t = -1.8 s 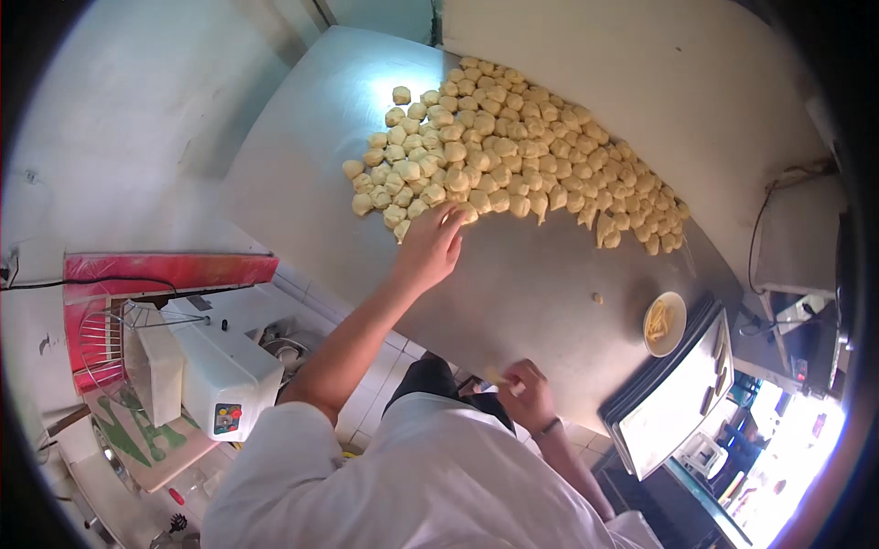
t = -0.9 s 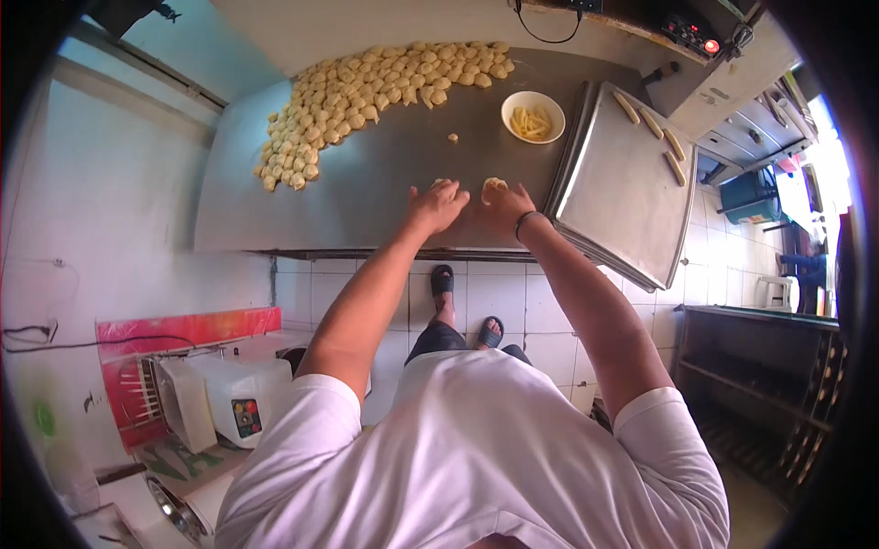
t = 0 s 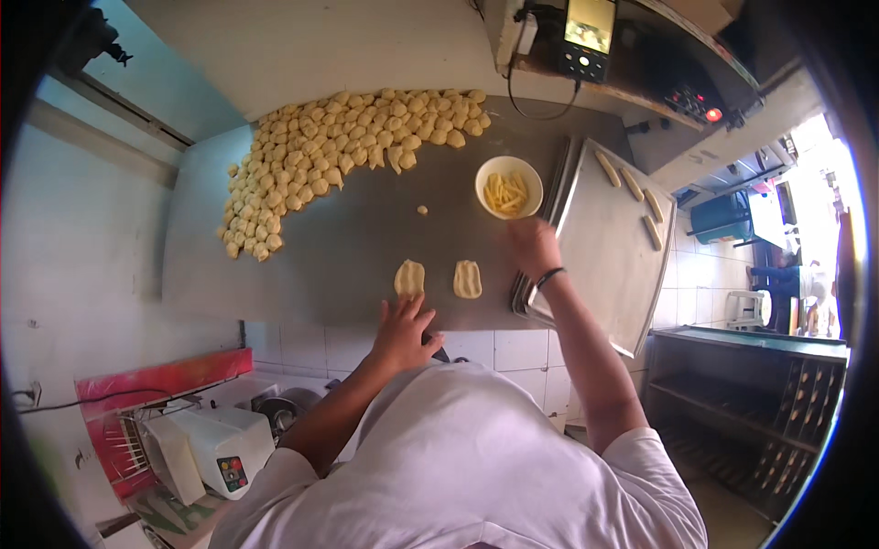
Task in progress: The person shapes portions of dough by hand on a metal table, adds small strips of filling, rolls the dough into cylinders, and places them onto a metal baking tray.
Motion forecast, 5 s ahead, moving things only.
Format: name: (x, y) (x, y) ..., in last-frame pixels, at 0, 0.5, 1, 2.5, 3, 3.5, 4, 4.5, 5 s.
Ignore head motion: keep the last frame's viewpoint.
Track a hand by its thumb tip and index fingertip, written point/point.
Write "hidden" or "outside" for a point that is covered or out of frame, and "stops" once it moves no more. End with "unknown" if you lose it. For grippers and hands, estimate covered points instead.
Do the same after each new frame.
pale dough portion: (409, 279) (409, 279) (409, 279) (409, 279) (409, 279) (417, 292) (416, 296) stops
pale dough portion: (467, 279) (467, 279) (467, 279) (467, 279) (467, 279) hidden hidden hidden (454, 305)
left hand: (440, 337)/(429, 306) (428, 237)/(433, 218) (471, 292)/(478, 283) (411, 277)/(410, 275) (413, 272)/(420, 264) (438, 241)/(440, 226) (446, 260)/(446, 247) (428, 325)/(423, 293) (418, 311)/(419, 280)
right hand: (509, 231)/(507, 226) (521, 196)/(522, 191) (482, 287)/(475, 290) (462, 295)/(457, 293) (472, 277)/(465, 270) (449, 245)/(450, 233) (454, 257)/(457, 251) (447, 319)/(456, 286) (452, 311)/(464, 281)

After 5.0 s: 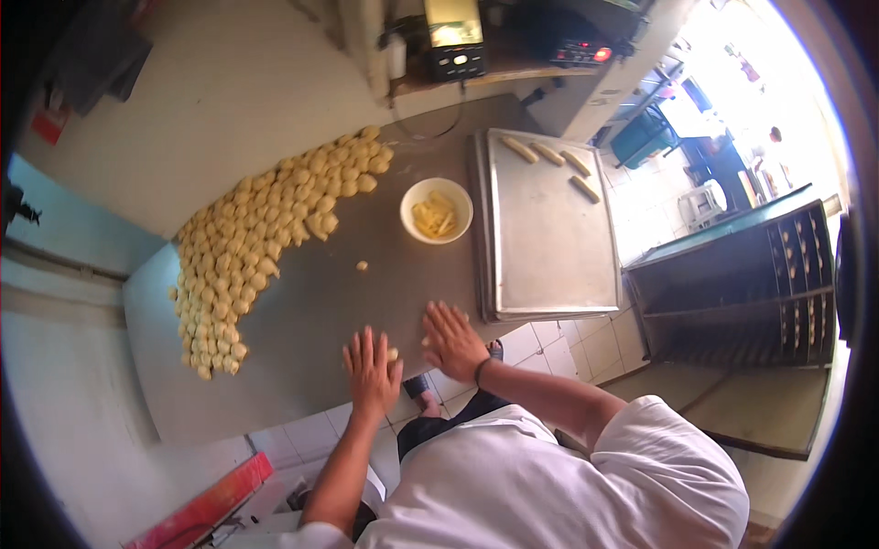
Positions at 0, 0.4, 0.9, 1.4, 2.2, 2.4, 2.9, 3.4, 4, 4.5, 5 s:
pale dough portion: (389, 355) (406, 340) (525, 178) (519, 172) stops
pale dough portion: (427, 342) (477, 309) (550, 180) (557, 182) stops
pale dough portion: hidden hidden hidden hidden (217, 351) (256, 344) (374, 319) (377, 336) stops
pale dough portion: hidden hidden hidden hidden (362, 372) (427, 297) (427, 301) (433, 312) stops
left hand: (397, 362)/(383, 333) (400, 342)/(402, 332) (514, 196)/(519, 180) (371, 358)/(366, 341) (246, 355)/(236, 349) (322, 332)/(321, 327) (404, 329)/(386, 310) (396, 349)/(387, 328) (387, 501)/(386, 499) (400, 508)/(399, 505) (414, 518)/(413, 515)
right hand: (427, 348)/(426, 315) (495, 305)/(484, 302) (558, 206)/(557, 189) (415, 290)/(399, 283) (381, 361)/(373, 362) (437, 302)/(431, 302) (422, 330)/(412, 297) (446, 358)/(434, 329) (567, 420)/(568, 419) (564, 414)/(563, 413) (566, 421)/(565, 422)

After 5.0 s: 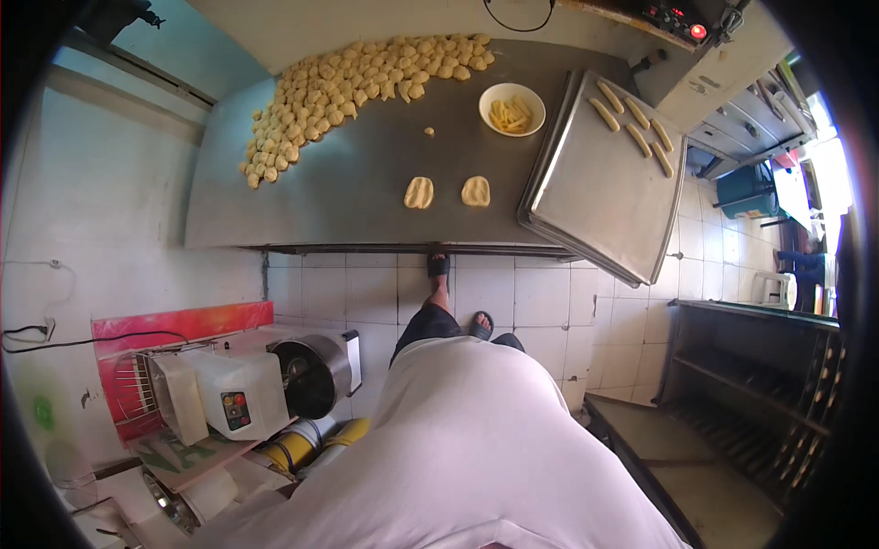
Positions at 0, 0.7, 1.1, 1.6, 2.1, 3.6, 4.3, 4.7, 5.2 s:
pale dough portion: (419, 192) (419, 192) (419, 192) (419, 192) (419, 192) (419, 192) hidden hidden (422, 217)
pale dough portion: (475, 192) (475, 192) (475, 192) (475, 192) (475, 192) (475, 192) hidden hidden (461, 213)
left hand: (362, 400)/(364, 401) (371, 383)/(373, 386) (371, 326)/(377, 325) (448, 184)/(456, 181) (451, 183)/(458, 174) (429, 199)/(437, 194) (451, 187)/(455, 165) (438, 233)/(429, 200) (426, 229)/(420, 195)
right hand: (553, 395)/(552, 398) (548, 388)/(548, 393) (545, 388)/(544, 394) (539, 134)/(533, 127) (522, 128)/(520, 132) (490, 201)/(484, 198) (466, 194)/(469, 187) (453, 231)/(467, 199) (451, 230)/(472, 199)

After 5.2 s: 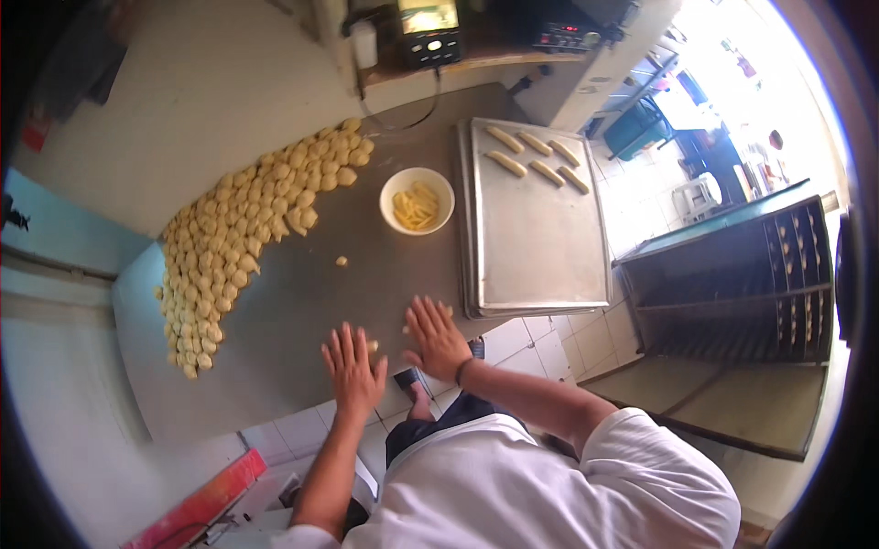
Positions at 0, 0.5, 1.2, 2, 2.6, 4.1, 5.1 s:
pale dough portion: (371, 347) (437, 298) (543, 199) stops
pale dough portion: (408, 329) (513, 266) (579, 209) stops
left hand: (381, 357)/(359, 327) (426, 300)/(431, 289) (427, 313)/(433, 293) (325, 390)/(326, 378) (365, 408)/(364, 398) (339, 319)/(341, 317) (401, 360)/(376, 337)
right hand: (405, 347)/(410, 308) (524, 276)/(513, 266) (552, 266)/(551, 248) (567, 46)/(569, 53) (574, 44)/(575, 42) (417, 296)/(409, 294) (413, 318)/(409, 304)

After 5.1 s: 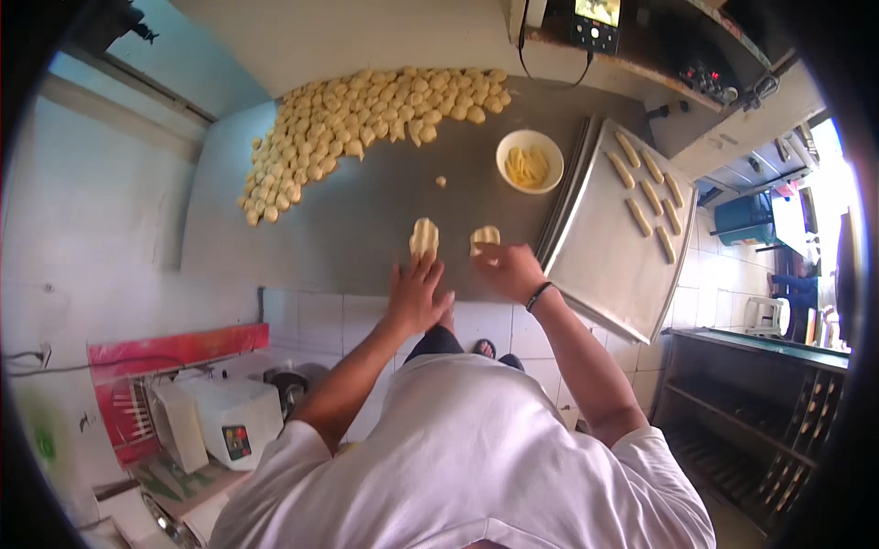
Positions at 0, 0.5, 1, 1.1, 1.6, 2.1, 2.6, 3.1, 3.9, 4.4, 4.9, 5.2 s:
pale dough portion: (424, 239) (428, 239) (428, 239) (428, 239) (428, 239) (428, 239) (437, 257) (429, 261) (418, 268) (610, 206) (668, 250) (668, 250)
pale dough portion: (485, 242) (485, 242) (485, 242) (485, 242) (485, 242) (485, 242) hidden hidden (474, 282) (649, 283) (653, 275) (660, 279)
left hand: (451, 294)/(441, 264) (417, 237)/(420, 221) (477, 222)/(488, 212) (474, 255)/(482, 249) (428, 246)/(427, 243) (431, 237)/(437, 231) (460, 205)/(462, 190) (458, 252)/(453, 223) (417, 285)/(415, 257) (604, 206)/(617, 198) (505, 256)/(519, 242) (388, 289)/(392, 273)
right hand: (484, 259)/(486, 246) (524, 183)/(530, 184) (498, 229)/(493, 232) (489, 259)/(486, 261) (487, 266)/(483, 264) (492, 248)/(487, 241) (472, 208)/(472, 197) (472, 257)/(482, 229) (474, 294)/(481, 265) (648, 295)/(650, 285) (644, 275)/(652, 261) (514, 229)/(512, 210)

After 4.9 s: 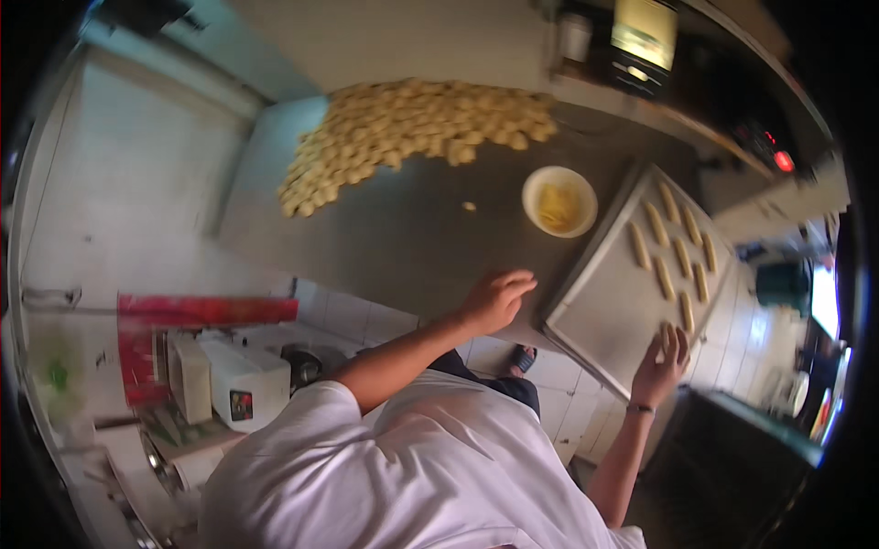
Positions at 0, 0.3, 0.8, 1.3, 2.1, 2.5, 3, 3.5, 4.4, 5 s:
pale dough portion: hidden hidden (372, 181) (366, 167) (418, 227) (447, 262) (440, 274) stops
pale dough portion: hidden hidden (385, 169) (462, 327) (514, 270) (508, 279) (501, 283) stops
left hand: (517, 295)/(533, 284) (402, 305)/(407, 292) (324, 276)/(324, 263) (371, 182)/(369, 171) (467, 283)/(465, 251) (454, 308)/(452, 276) (432, 305)/(436, 285) (425, 226)/(431, 216) (468, 350)/(471, 346) (457, 254)/(465, 250)
right hand: (657, 337)/(668, 324) (530, 270)/(531, 251) (386, 182)/(384, 171) (472, 330)/(467, 323) (490, 291)/(507, 263) (476, 315)/(491, 290) (562, 223)/(571, 220) (571, 214)/(575, 212) (477, 349)/(477, 348) (513, 271)/(510, 265)

